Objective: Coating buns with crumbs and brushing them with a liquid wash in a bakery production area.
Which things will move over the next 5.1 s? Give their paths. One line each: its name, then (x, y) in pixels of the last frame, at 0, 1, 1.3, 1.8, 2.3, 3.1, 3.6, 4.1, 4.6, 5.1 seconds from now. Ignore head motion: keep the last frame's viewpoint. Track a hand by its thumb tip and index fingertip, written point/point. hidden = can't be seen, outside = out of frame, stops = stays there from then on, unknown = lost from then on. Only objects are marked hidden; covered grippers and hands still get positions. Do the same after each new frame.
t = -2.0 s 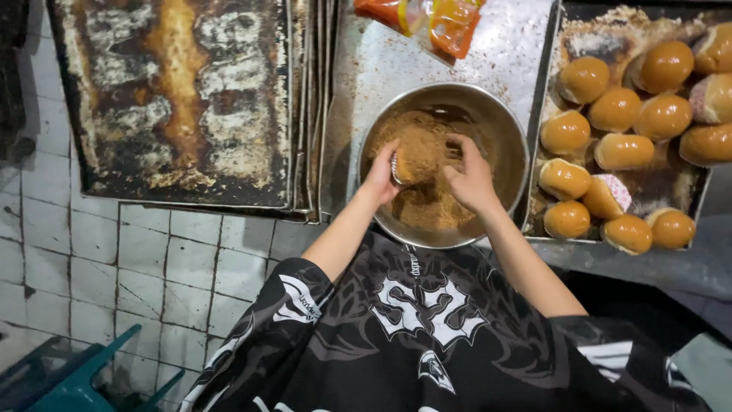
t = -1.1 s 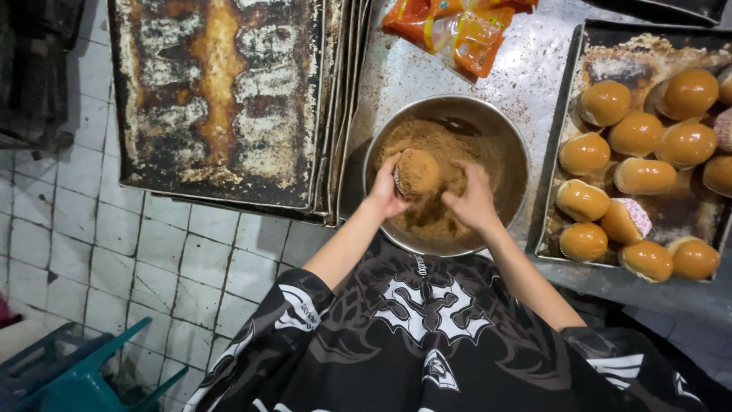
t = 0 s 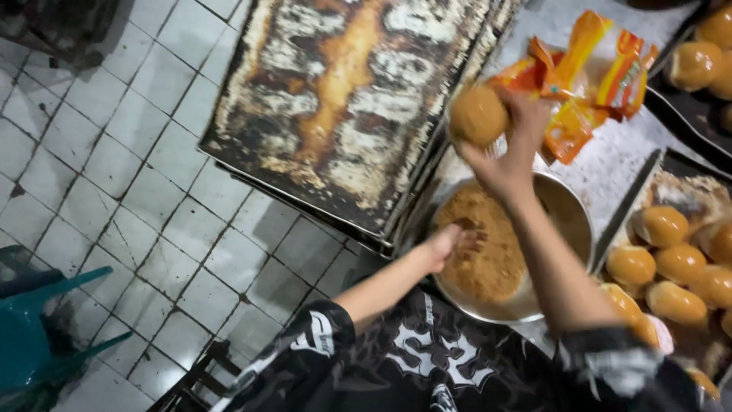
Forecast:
bun in paper liner: (705, 394) (705, 394) (699, 392) (721, 351) (485, 223) (473, 228) (477, 229) (494, 234) (471, 232) (535, 247)
left hand: (474, 222)/(484, 226) (497, 243)/(502, 251) (548, 276)/(550, 283) (537, 264)/(540, 268) (457, 206)/(467, 212) (460, 204)/(468, 206) (464, 206)/(473, 210) (481, 211)/(483, 205) (459, 208)/(473, 217) (489, 217)/(488, 225)
right hand: (459, 140)/(504, 88) (627, 311)/(661, 312) (664, 360)/(711, 404) (657, 329)/(731, 351) (497, 209)/(503, 190) (497, 244)/(506, 224) (475, 271)/(478, 243) (506, 253)/(521, 230) (493, 263)/(512, 238) (501, 248)/(544, 228)

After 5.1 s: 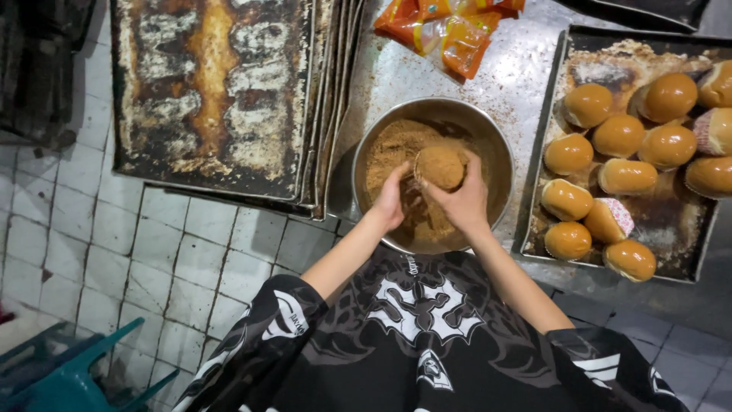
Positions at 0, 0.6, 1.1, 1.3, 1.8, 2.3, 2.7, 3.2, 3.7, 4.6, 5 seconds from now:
bun in paper liner: (439, 168) (440, 164) outside outside outside outside stops
bun in paper liner: (630, 260) (630, 260) (630, 260) (630, 260) (630, 260) (622, 252) (473, 194) (379, 172) (398, 168) (411, 166) (434, 160)
left hand: (409, 158)/(420, 167) (382, 160)/(402, 162) (343, 142)/(364, 149) (347, 150)/(363, 149) (439, 175)/(455, 181) (498, 196)/(508, 202) (445, 175)/(457, 182) (363, 150)/(380, 153) (389, 142)/(403, 148) (401, 148)/(393, 150) (386, 160)/(394, 161)
right hand: (421, 182)/(460, 150) (428, 167)/(457, 154) outside outside (583, 233)/(614, 228) (600, 257)/(656, 253) (450, 217)/(503, 172) (404, 179)/(403, 157) (431, 171)/(438, 143) (410, 169)/(429, 158) (416, 175)/(444, 143)

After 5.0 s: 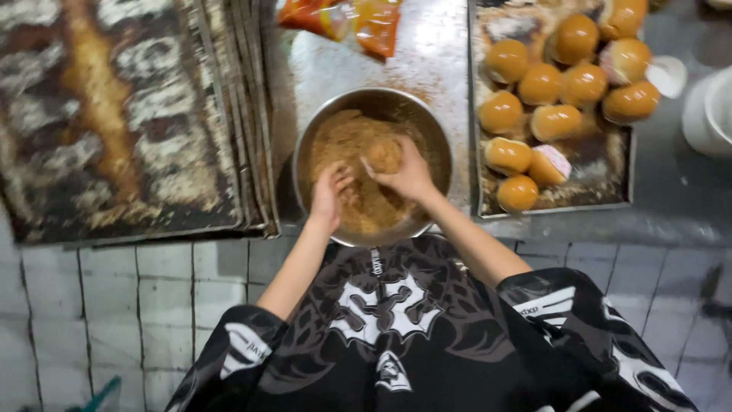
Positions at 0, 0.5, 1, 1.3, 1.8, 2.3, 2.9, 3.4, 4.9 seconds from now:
bun in paper liner: (383, 156) (303, 88) outside outside stops
bun in pink patterned liner: (549, 165) (549, 165) (549, 165) (549, 165) (539, 163) (504, 156) (318, 186) (337, 170) (365, 162)
left hand: (335, 165)/(344, 163) (337, 173)/(344, 167) (319, 176)/(328, 171) (324, 172)/(341, 168) (417, 183)/(422, 184) (422, 171)/(427, 168) (293, 166)/(317, 168) (319, 149)/(342, 153) (349, 155)/(339, 157)
right hand: (369, 175)/(389, 136) (293, 114)/(314, 63) outside (272, 67)/(273, 15) (516, 172)/(556, 143) (515, 147)/(509, 143) (340, 183)/(333, 150) (363, 170)/(350, 133) (368, 183)/(392, 142)

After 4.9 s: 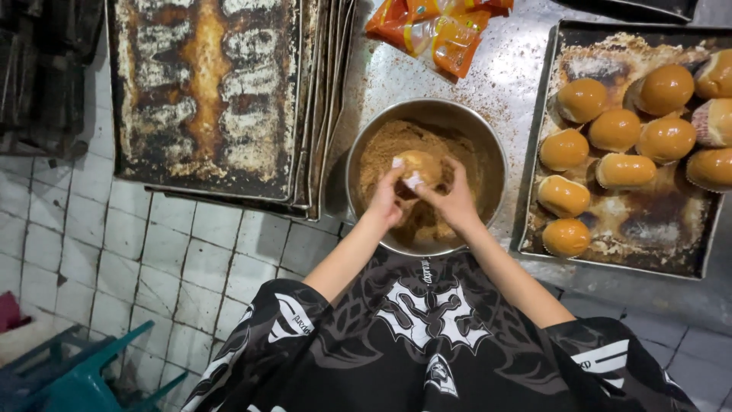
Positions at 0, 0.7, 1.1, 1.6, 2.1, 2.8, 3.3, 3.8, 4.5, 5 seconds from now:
bun in pink patterned liner: (417, 172) (438, 179) (262, 68) outside stops
bun in paper liner: (566, 237) (566, 237) (566, 237) (566, 237) (566, 237) (561, 224) (518, 205) (363, 182) (388, 175) (389, 173)
left hand: (404, 163)/(393, 164) (400, 173)/(411, 176) (364, 150)/(384, 154) (331, 148)/(345, 156) (381, 166)/(388, 169) (422, 169)/(423, 169) (425, 176)/(430, 178) (348, 155)/(365, 162) (375, 150)/(393, 158) (379, 149)/(394, 156)
right hand: (416, 191)/(448, 158) (426, 190)/(458, 159) (266, 96)/(282, 39) (130, 23)/outside (412, 162)/(415, 163) (537, 220)/(601, 202) (499, 227)/(561, 186) (396, 182)/(396, 148) (400, 212)/(415, 176) (405, 190)/(417, 163)

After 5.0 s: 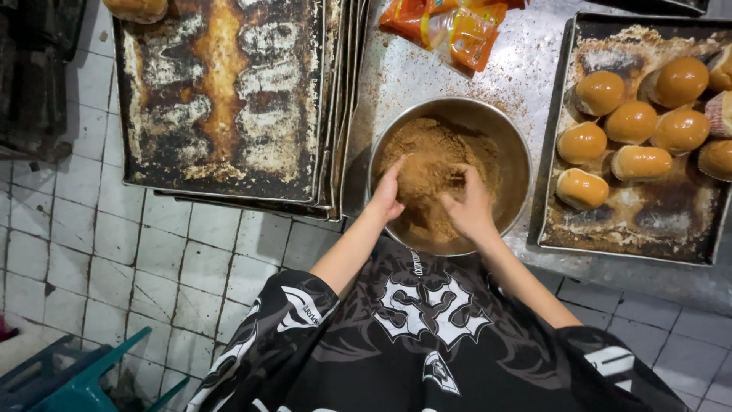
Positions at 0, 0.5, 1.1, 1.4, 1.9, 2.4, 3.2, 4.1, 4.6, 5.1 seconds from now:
bun in paper liner: (416, 176) (409, 178) (462, 164) (469, 169) (263, 27) outside stops
oval bun in paper liner: (582, 189) (582, 189) (582, 189) (582, 189) (582, 189) (582, 189) (569, 178) (391, 169) (416, 162) (413, 164)
left hand: (409, 153)/(422, 159) (396, 156)/(417, 163) (420, 157)/(431, 171) (418, 166)/(426, 173) (395, 157)/(412, 158) (394, 163)/(417, 161) (496, 174)/(505, 180) (370, 143)/(396, 148) (407, 135)/(425, 147) (398, 142)/(417, 148)
right hand: (440, 195)/(452, 167) (432, 200)/(439, 175) (444, 184)/(480, 145) (455, 175)/(477, 163) (276, 65)/outside (284, 31)/outside (556, 200)/(584, 167) (419, 165)/(416, 141) (452, 157)/(443, 127) (430, 194)/(443, 172)

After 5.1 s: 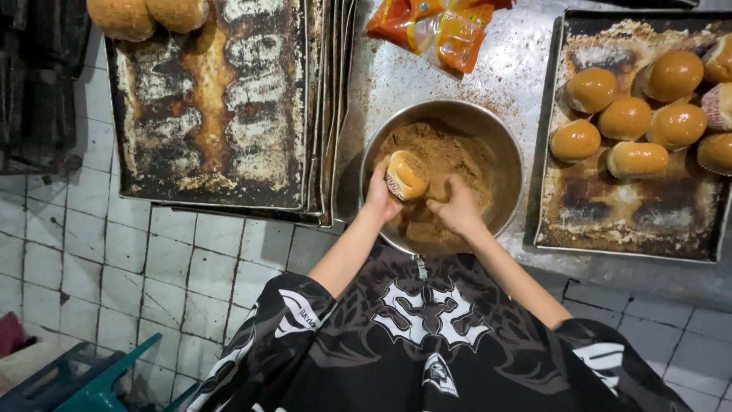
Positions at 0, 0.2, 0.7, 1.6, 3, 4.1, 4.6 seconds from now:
oval bun in paper liner: (406, 175) (408, 174) (404, 174) (443, 181) outside stops
oblong bun in paper liner: (637, 159) (637, 159) (637, 159) (637, 159) (637, 159) (400, 190) (397, 171)
left hand: (389, 154)/(410, 158) (392, 153)/(413, 157) (395, 157)/(392, 158) (409, 151)/(413, 168) (412, 178)/(419, 183) (386, 163)/(407, 171) (380, 156)/(390, 152)
right hand: (424, 205)/(437, 182) (438, 189)/(446, 159) (424, 204)/(430, 180) (427, 203)/(460, 159) (515, 178)/(542, 162) (430, 158)/(440, 138) (423, 179)/(432, 161)

